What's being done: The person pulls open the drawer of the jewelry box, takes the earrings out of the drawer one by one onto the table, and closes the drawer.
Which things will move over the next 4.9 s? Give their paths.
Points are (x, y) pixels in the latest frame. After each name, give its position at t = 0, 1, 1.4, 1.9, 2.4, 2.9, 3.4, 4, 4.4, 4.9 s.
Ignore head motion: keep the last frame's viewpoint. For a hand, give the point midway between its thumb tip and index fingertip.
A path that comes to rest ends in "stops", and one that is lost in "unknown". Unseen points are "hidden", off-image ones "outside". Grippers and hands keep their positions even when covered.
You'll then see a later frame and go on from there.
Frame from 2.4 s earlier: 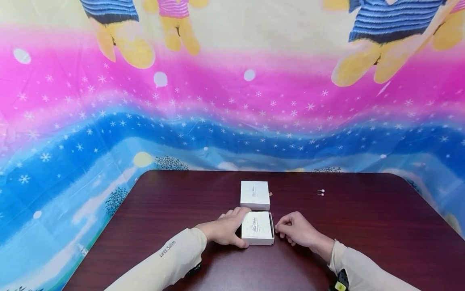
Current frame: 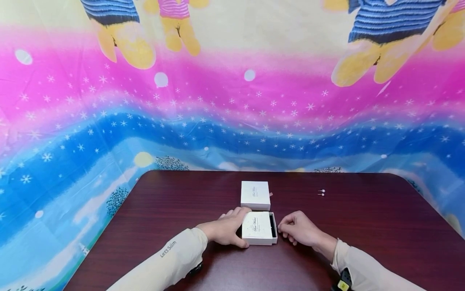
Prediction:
right hand: (282, 232) (283, 232) (284, 233) (285, 231) (286, 232) (287, 232) (288, 232) (291, 233) unknown

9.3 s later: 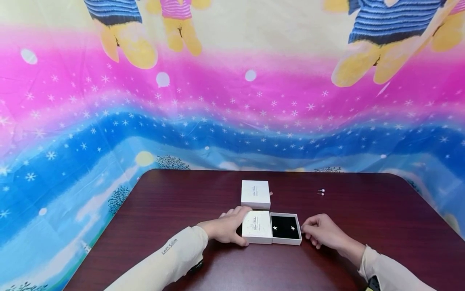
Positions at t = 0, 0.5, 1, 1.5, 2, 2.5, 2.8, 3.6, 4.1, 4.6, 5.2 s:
right hand: (305, 233) (305, 232) (307, 228) (309, 223) (308, 219) (303, 220) (299, 220) (291, 221) (288, 220) (284, 225) (280, 229)

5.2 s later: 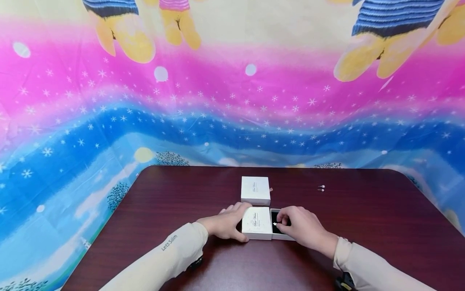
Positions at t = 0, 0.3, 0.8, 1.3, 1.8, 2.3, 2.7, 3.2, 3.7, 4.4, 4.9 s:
silver star earring: (275, 224) (275, 224) (275, 224) (275, 224) (275, 224) (275, 223) (275, 221) (275, 220) (276, 219) (276, 217) (280, 216)

